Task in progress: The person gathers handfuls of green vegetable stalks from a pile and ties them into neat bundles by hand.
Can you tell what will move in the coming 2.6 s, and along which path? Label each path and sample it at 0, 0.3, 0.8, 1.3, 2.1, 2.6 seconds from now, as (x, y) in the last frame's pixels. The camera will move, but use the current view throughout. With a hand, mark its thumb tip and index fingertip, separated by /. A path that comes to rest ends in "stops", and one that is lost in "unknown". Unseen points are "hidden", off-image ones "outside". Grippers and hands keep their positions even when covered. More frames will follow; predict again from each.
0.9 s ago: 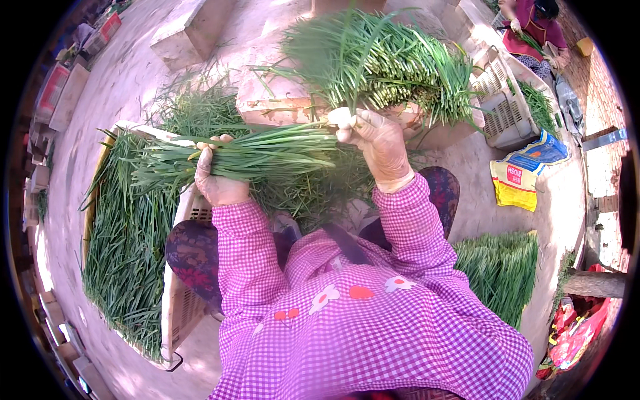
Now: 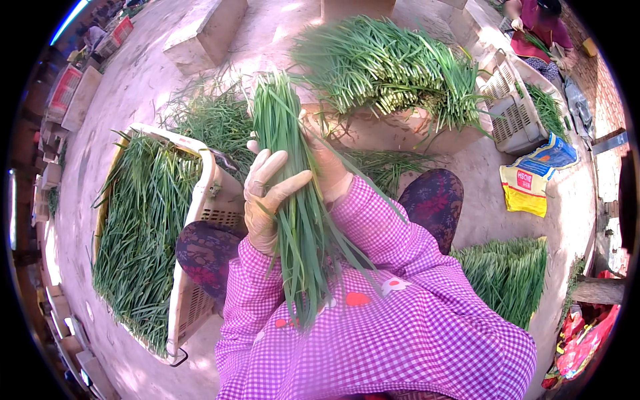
bunch of green vegetable stalks: (291, 175) (299, 131) (296, 139) (309, 147) (302, 143) (309, 145)
left hand: (300, 197)/(301, 174) (249, 170)/(237, 140) (314, 175)/(313, 154) (318, 182)/(313, 170) (306, 172)/(298, 157) (300, 171)/(287, 157)
right hand: (306, 120)/(271, 122) (311, 102)/(292, 88) (309, 132)/(296, 107) (347, 98)/(342, 84) (413, 69)/(405, 60) (346, 103)/(345, 91)

